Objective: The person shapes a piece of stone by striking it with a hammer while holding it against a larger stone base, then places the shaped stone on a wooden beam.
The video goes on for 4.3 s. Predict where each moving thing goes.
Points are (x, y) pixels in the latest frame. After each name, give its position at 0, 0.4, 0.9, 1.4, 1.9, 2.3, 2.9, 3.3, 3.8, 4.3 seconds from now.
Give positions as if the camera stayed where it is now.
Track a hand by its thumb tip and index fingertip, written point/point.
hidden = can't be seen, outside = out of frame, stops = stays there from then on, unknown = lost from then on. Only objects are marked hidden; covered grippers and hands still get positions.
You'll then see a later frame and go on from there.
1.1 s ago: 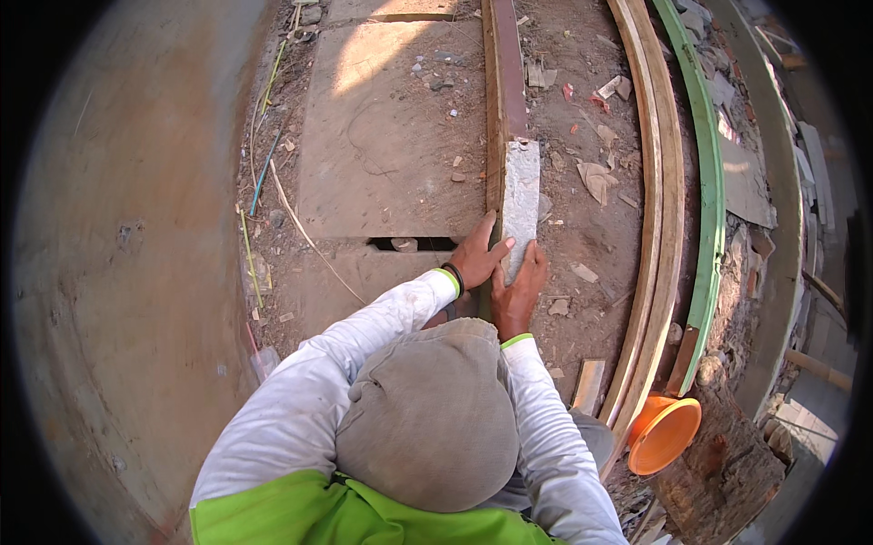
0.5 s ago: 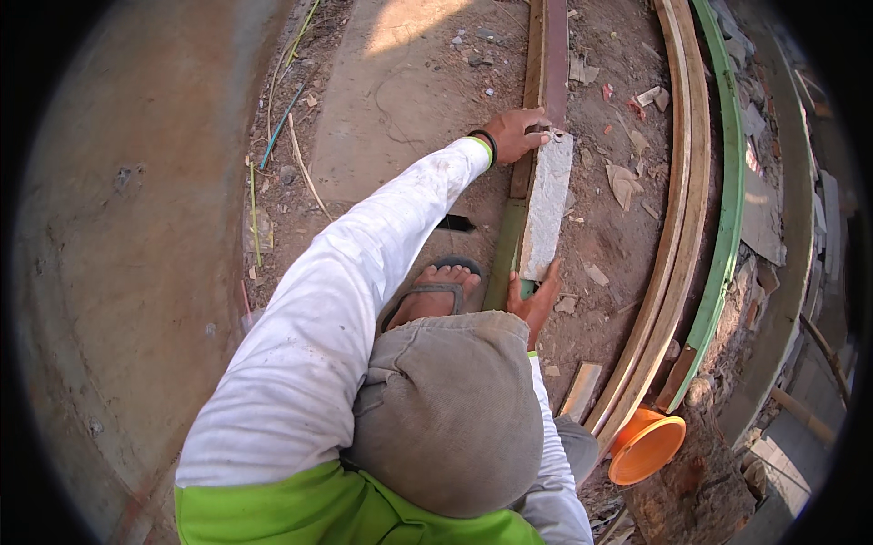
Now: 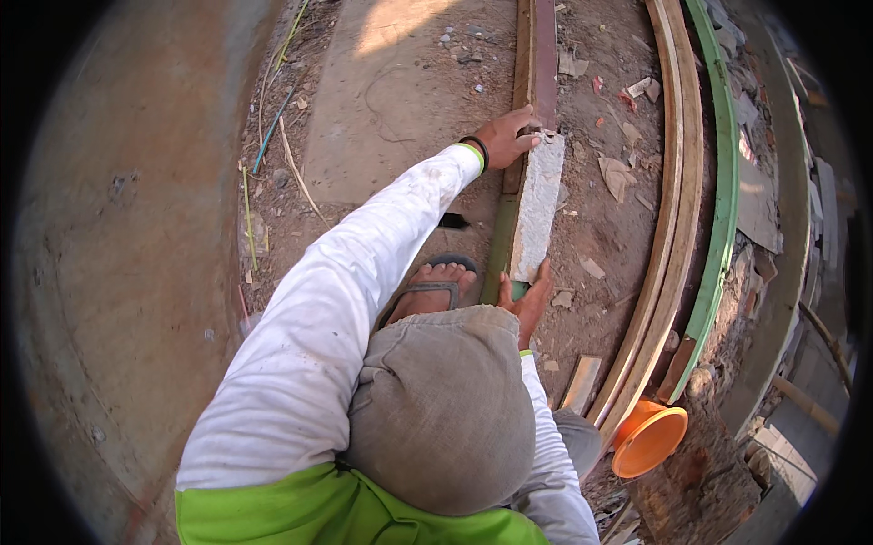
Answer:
short cement-stained wooden plank: (537, 206) (533, 203) (538, 201) (559, 204) (545, 199) (543, 201) (539, 201) (541, 201) (541, 202) (528, 194)
left hand: (539, 140)/(533, 109) (531, 129)/(522, 108) (516, 204)/(502, 184) (540, 231)/(528, 202) (520, 179)/(512, 166) (539, 140)/(533, 121) (536, 140)/(530, 122) (540, 140)/(535, 124) (538, 141)/(535, 122) (501, 155)/(487, 137)
right hand: (504, 276)/(546, 261) (510, 285)/(556, 267) (510, 256)/(557, 234) (570, 256)/(561, 240) (513, 256)/(558, 236) (513, 262)/(560, 238) (508, 262)/(554, 238) (508, 260)/(554, 239) (506, 262)/(556, 239) (504, 330)/(538, 308)

